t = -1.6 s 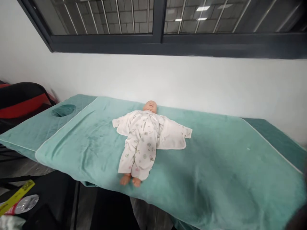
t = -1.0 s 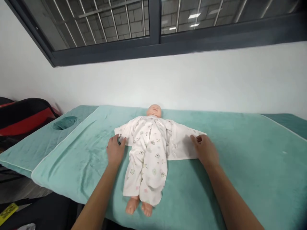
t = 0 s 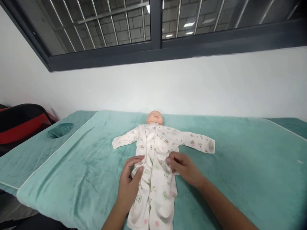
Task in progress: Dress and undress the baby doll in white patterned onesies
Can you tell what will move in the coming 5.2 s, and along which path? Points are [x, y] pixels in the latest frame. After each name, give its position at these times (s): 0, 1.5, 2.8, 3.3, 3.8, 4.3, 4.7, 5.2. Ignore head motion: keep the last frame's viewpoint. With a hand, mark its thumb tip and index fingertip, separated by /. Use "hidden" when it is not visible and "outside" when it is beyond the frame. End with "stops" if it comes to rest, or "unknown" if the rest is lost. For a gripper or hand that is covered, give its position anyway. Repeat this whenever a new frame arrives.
left hand: [141, 166]/[140, 162] [153, 148]/[154, 134] unknown
right hand: [169, 157]/[176, 168] [157, 145]/[156, 133] outside outside unknown

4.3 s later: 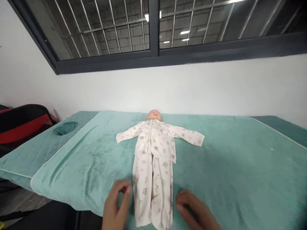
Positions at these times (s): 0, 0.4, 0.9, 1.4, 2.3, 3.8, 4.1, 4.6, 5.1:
left hand: [129, 189]/[130, 187] [121, 140]/[118, 136] [116, 139]/[116, 133] [138, 153]/[139, 154] [141, 157]/[140, 146] [153, 118]/[154, 119] [154, 118]/[154, 119] [156, 119]/[154, 120] [154, 121]/[154, 117]
right hand: [179, 204]/[178, 210] [192, 139]/[193, 137] [195, 131]/[194, 129] [165, 150]/[169, 155] [176, 142]/[177, 152] [156, 119]/[156, 120] [155, 120]/[155, 120] [154, 123]/[153, 123] [155, 121]/[156, 120]

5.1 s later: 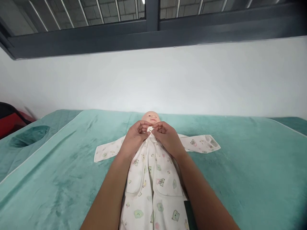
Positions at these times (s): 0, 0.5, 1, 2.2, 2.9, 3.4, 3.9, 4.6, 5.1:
left hand: [152, 132]/[151, 125] [151, 129]/[151, 127] [149, 129]/[150, 130] [148, 138]/[146, 141] [152, 140]/[149, 142] [152, 145]/[147, 142] [150, 145]/[142, 143] [151, 146]/[144, 143] [145, 165]/[143, 163]
right hand: [154, 131]/[154, 130] [154, 131]/[152, 130] [154, 131]/[153, 130] [153, 140]/[157, 144] [152, 146]/[152, 142] [153, 148]/[150, 140] [152, 144]/[152, 141] [154, 139]/[153, 139] [157, 171]/[168, 171]

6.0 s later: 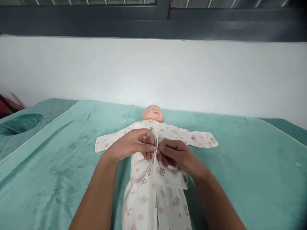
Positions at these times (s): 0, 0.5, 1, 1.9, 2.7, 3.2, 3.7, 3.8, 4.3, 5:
left hand: [158, 148]/[152, 147] [156, 153]/[150, 146] [154, 150]/[153, 144] [145, 130]/[157, 124] [145, 130]/[157, 123] [144, 130]/[155, 122] [130, 135]/[130, 126] [120, 142]/[117, 132] [104, 143]/[104, 136] [133, 182]/[135, 169]
right hand: [160, 146]/[161, 159] [155, 152]/[156, 148] [157, 149]/[157, 146] [167, 134]/[164, 131] [160, 135]/[156, 127] [158, 131]/[154, 124] [169, 135]/[165, 127] [177, 139]/[174, 130] [210, 142]/[208, 140] [179, 191]/[185, 196]

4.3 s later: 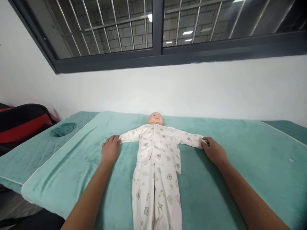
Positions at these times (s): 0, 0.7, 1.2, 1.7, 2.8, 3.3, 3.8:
white patterned baby pants: [156, 195] [156, 195] [156, 195] [156, 195] [162, 201] [166, 199] [173, 196]
left hand: [119, 141]/[119, 137] [140, 167]/[141, 158] [135, 154]/[138, 152] [140, 170]/[141, 163] outside unknown
right hand: [203, 141]/[203, 140] [171, 171]/[177, 176] [185, 165]/[185, 173] [183, 171]/[177, 166] outside unknown

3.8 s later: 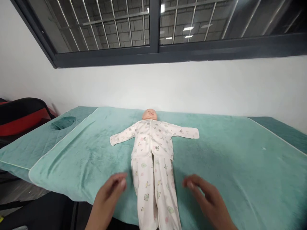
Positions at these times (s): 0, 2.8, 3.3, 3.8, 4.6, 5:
white patterned button-up baby top: [153, 137] [153, 137] [153, 137] [153, 137] [154, 131] [155, 131]
white onesie with teal print: hidden hidden [130, 148] [236, 149] [219, 143] [219, 143]
right hand: [187, 182]/[184, 187] [182, 159]/[180, 158] [155, 166]/[164, 134] [234, 158]/[240, 142] [155, 116]/[157, 118] [160, 114]/[162, 119]

